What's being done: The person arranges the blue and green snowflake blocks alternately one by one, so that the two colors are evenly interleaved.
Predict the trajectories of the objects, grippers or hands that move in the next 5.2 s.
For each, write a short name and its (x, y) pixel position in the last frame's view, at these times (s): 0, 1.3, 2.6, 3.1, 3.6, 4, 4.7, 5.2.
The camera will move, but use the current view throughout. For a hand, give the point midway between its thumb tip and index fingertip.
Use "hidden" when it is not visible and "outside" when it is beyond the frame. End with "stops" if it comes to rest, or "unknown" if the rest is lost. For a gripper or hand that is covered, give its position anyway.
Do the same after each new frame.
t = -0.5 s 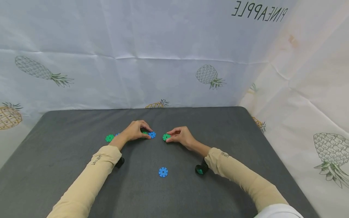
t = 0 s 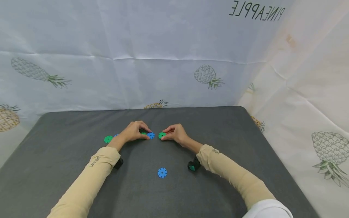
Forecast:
left hand: (149, 137) (149, 137) (149, 136) (150, 135) (155, 134) (156, 135) stops
right hand: (161, 137) (159, 135) (158, 135) (164, 139) (167, 152) (165, 162) (162, 170) (161, 172)

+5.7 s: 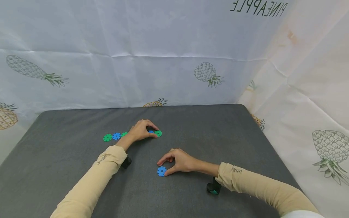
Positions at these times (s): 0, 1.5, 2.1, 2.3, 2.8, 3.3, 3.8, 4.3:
blue snowflake block: (162, 171) (169, 157) (172, 152) (173, 150) (173, 143) (171, 138) (168, 133) (167, 133)
right hand: (160, 172) (168, 159) (171, 154) (172, 153) (172, 146) (170, 139) (166, 135) (165, 134)

